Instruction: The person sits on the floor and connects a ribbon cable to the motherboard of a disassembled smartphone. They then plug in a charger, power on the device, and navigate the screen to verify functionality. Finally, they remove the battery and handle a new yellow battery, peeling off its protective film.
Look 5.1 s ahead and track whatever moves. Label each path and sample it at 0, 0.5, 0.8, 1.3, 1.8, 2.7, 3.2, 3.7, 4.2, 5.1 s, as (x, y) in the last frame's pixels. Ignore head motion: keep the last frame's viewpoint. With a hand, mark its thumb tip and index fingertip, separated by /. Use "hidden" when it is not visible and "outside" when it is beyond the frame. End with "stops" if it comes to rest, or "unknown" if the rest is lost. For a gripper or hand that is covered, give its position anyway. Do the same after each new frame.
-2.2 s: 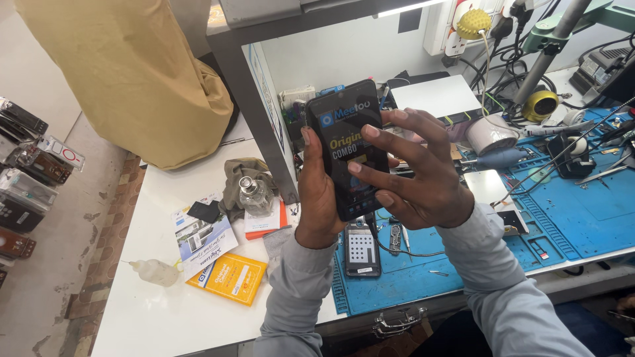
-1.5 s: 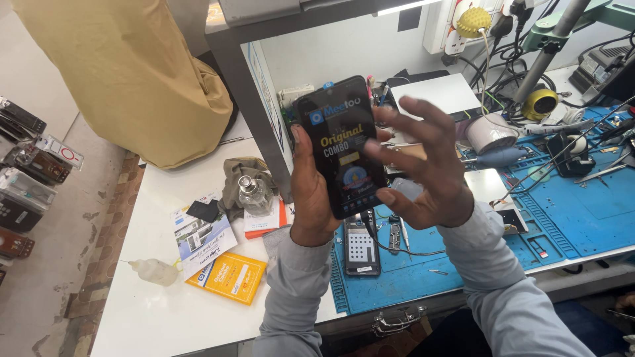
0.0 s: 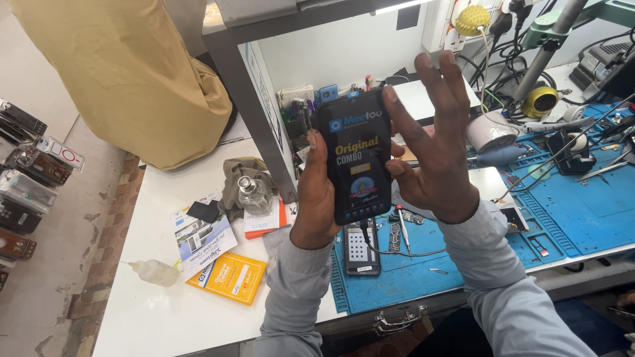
opened smartphone body with battery and orange ribbon cables: (356, 157) (359, 158) (361, 158) (341, 151) (337, 154) (324, 151) (327, 153) (321, 153) (331, 156) (332, 156)
replacement phone screen with yellow backing: (357, 157) (360, 158) (362, 158) (341, 151) (337, 154) (324, 151) (327, 153) (321, 153) (331, 156) (332, 156)
left hand: (306, 133)/(371, 120) (311, 134)/(373, 116) (312, 133)/(375, 118) (287, 134)/(350, 107) (282, 140)/(350, 113) (266, 137)/(339, 110) (270, 140)/(345, 117) (264, 139)/(332, 113) (274, 142)/(341, 116) (276, 142)/(341, 113)
right hand: (389, 162)/(385, 95) (417, 178)/(397, 115) (401, 197)/(381, 131) (423, 242)/(376, 188) (417, 236)/(375, 193) (402, 212)/(376, 203) (369, 231)/(350, 221) (413, 202)/(387, 192) (392, 221)/(368, 185) (371, 244)/(362, 189)

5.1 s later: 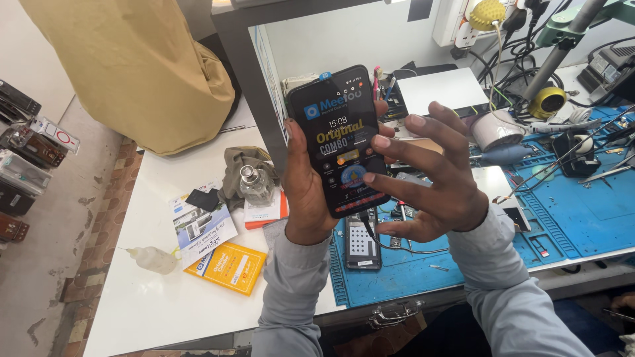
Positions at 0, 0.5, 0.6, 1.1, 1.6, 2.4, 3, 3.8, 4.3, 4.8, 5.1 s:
opened smartphone body with battery and orange ribbon cables: (339, 142) (340, 143) (342, 143) (344, 142) (345, 143) (340, 143) (330, 137) (369, 146) (381, 148) (311, 137) (293, 134)
replacement phone screen with yellow backing: (339, 142) (340, 143) (342, 143) (344, 142) (345, 143) (340, 143) (330, 137) (369, 147) (383, 150) (311, 137) (293, 134)
left hand: (282, 125)/(351, 97) (283, 125)/(353, 103) (285, 125)/(353, 102) (286, 124)/(354, 97) (287, 124)/(354, 99) (280, 127)/(352, 96) (268, 138)/(328, 91) (319, 150)/(369, 122) (344, 151)/(369, 119) (246, 143)/(303, 89) (227, 137)/(285, 86)
right hand: (376, 234)/(369, 178) (378, 235)/(370, 175) (372, 237)/(362, 174) (382, 239)/(369, 163) (377, 243)/(360, 171) (401, 228)/(389, 167) (359, 226)/(351, 159) (381, 212)/(374, 120) (391, 222)/(382, 119) (357, 245)/(338, 165) (352, 249)/(334, 180)

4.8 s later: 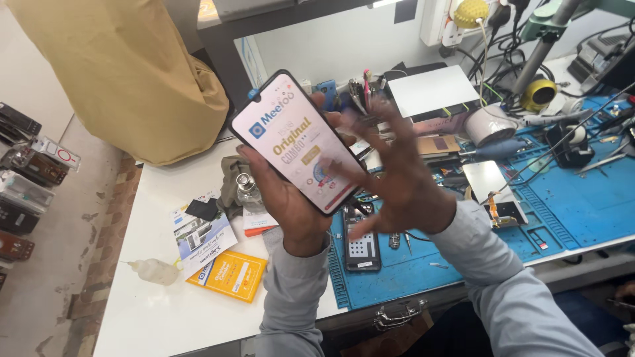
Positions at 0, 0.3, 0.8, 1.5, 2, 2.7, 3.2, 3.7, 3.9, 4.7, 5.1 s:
opened smartphone body with battery and orange ribbon cables: (299, 143) (281, 141) (275, 137) (352, 163) (362, 329) outside outside outside outside outside outside
replacement phone screen with yellow backing: (299, 143) (281, 141) (275, 137) (352, 163) hidden hidden hidden hidden hidden hidden hidden
black charging cable: (415, 237) (415, 237) (415, 237) (415, 237) (415, 237) (415, 237) (415, 237) (415, 237) (415, 237) outside outside
left hand: (235, 152)/(287, 97) (217, 148)/(270, 96) (212, 144)/(261, 90) (293, 155)/(358, 112) (376, 318)/(365, 273) outside outside outside outside outside/(338, 315) outside/(317, 316)
right hand: (348, 245)/(326, 169) (344, 249)/(323, 183) (371, 252)/(337, 199) (390, 209)/(385, 192) outside outside outside outside outside outside outside

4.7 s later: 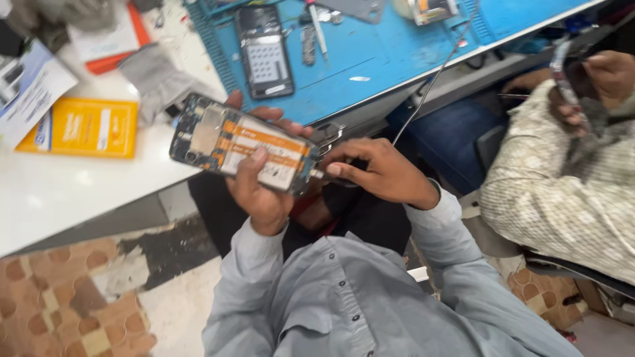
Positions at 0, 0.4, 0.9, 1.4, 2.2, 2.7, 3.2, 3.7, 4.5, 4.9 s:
opened smartphone body with battery and orange ribbon cables: (245, 147) (229, 149) (208, 173) (281, 173) (272, 169) (266, 169) (274, 173) (274, 173) (275, 171) (279, 170)
black charging cable: (395, 141) (376, 141) (415, 94) hidden hidden hidden hidden hidden hidden hidden
left hand: (261, 151)/(236, 93) (239, 154)/(210, 100) (180, 179)/(206, 131) (232, 169)/(300, 137) (235, 164)/(280, 133) (224, 172)/(271, 136) (233, 174)/(280, 138) (244, 185)/(276, 142) (256, 192)/(283, 147) (259, 188)/(291, 150)
right hand: (330, 168)/(322, 164) (316, 179)/(314, 190) (402, 105)/(415, 89) (330, 169)/(332, 158) (313, 206)/(303, 192) (312, 227)/(304, 197) (320, 213)/(313, 198) (321, 204)/(315, 194) (325, 200)/(318, 192) (326, 199)/(321, 194)

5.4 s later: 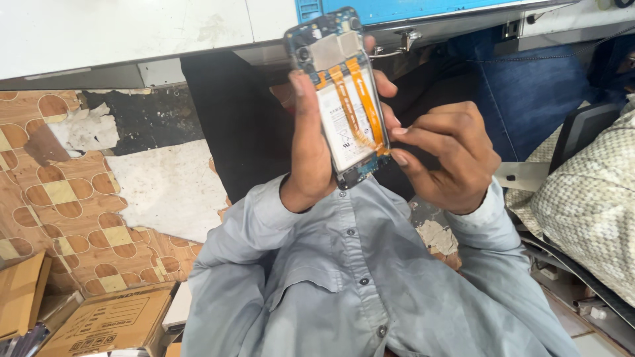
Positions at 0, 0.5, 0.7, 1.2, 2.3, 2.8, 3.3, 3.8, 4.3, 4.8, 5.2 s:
opened smartphone body with battery and orange ribbon cables: (338, 99) (335, 99) (346, 101) (343, 105) (315, 94) (319, 93) (317, 96) (325, 95) (358, 106) (383, 141) (388, 137)
replacement phone screen with yellow backing: hidden hidden hidden (286, 98) hidden hidden hidden hidden hidden (298, 103) (318, 118)
left hand: (282, 82)/(364, 49) (279, 140)/(326, 46) (297, 146)/(337, 51) (281, 152)/(323, 62) (242, 111)/(308, 58) (245, 98)/(317, 57) (243, 100)/(314, 56) (245, 94)/(318, 38) (272, 136)/(323, 28) (291, 176)/(335, 71) (293, 187)/(315, 45)
right hand: (388, 148)/(405, 131) (352, 187)/(378, 91) (348, 182)/(372, 91) (348, 183)/(372, 94) (363, 160)/(375, 148) (360, 167)/(369, 157) (358, 180)/(364, 162) (360, 178)/(370, 158) (352, 196)/(400, 82) (364, 199)/(429, 99) (370, 189)/(436, 90)

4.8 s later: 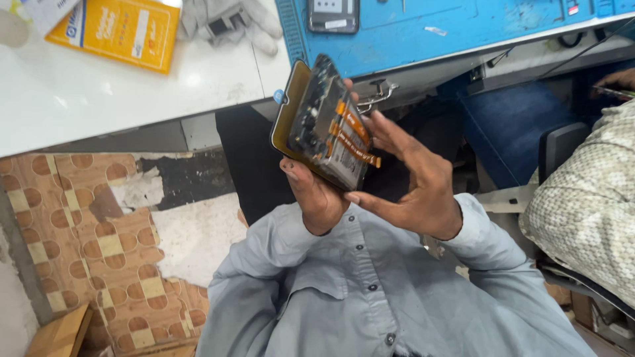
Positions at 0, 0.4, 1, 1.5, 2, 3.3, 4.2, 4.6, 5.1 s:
opened smartphone body with battery and orange ribbon cables: (332, 125) (336, 121) (418, 11) outside (454, 36) stops
replacement phone screen with yellow backing: (289, 121) (302, 128) (235, 133) (253, 139) (265, 132) (304, 125) (300, 122) (300, 121) (308, 138)
left hand: (285, 170)/(316, 100) (284, 173)/(300, 84) (181, 146)/(211, 92) (201, 126)/(255, 90) (222, 115)/(274, 93) (268, 110)/(312, 90) (267, 112)/(309, 91) (268, 122)/(304, 96) (272, 125)/(320, 106)
right hand: (350, 196)/(382, 110) (355, 189)/(388, 104) (417, 80)/(488, 20) (457, 56)/(520, 5) (455, 60)/(504, 4) (312, 172)/(304, 149) (311, 169)/(307, 154) (319, 174)/(319, 156) (355, 116)/(357, 104)

